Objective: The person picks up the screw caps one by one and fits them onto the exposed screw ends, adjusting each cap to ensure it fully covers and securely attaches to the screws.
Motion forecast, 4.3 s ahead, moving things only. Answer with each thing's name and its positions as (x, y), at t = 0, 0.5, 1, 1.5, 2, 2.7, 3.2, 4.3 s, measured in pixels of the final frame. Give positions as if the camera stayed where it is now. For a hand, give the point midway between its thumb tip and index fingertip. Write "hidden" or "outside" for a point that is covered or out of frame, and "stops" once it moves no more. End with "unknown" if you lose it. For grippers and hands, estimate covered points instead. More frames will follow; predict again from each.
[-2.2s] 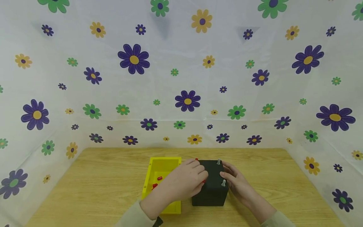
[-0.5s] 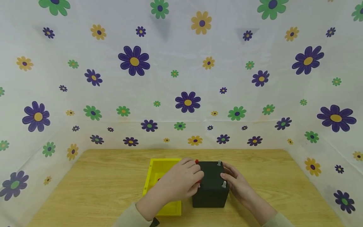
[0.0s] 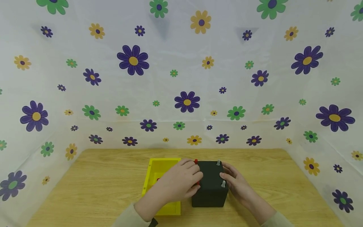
left hand: (193, 178) (193, 178) (192, 179) (191, 181) (190, 180) (185, 178) (178, 179) (163, 176)

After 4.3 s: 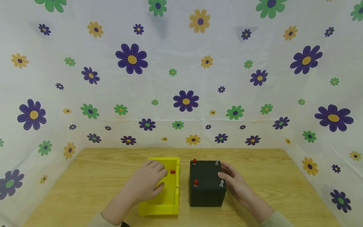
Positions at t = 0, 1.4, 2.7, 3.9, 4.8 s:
left hand: (161, 175) (159, 172) (160, 171) (153, 172) (154, 173)

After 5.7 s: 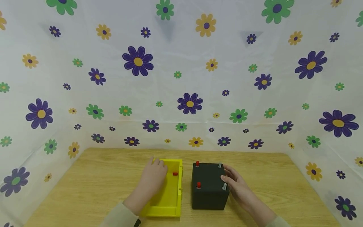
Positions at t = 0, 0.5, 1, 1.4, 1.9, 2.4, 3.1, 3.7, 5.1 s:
left hand: (158, 169) (159, 168) (159, 167) (160, 165) (163, 164) (166, 163) (170, 164) (172, 164) (182, 164)

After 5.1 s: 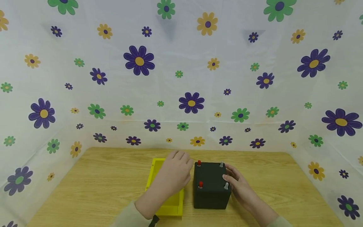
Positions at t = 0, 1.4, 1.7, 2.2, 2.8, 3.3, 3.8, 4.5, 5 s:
red screw cap: hidden hidden hidden (209, 173) (212, 173) (215, 175) (217, 177) (221, 180) (224, 183)
left hand: (183, 163) (195, 165) (199, 166) (202, 167) (205, 168) (207, 169) (209, 172) (212, 173) (214, 174)

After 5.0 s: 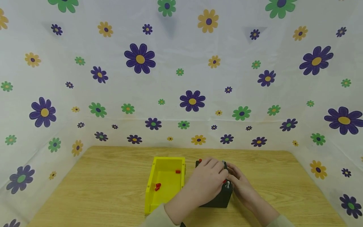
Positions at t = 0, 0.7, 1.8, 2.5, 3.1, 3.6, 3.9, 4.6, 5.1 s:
left hand: (216, 172) (218, 174) (222, 174) (222, 176) (222, 176) (222, 179) stops

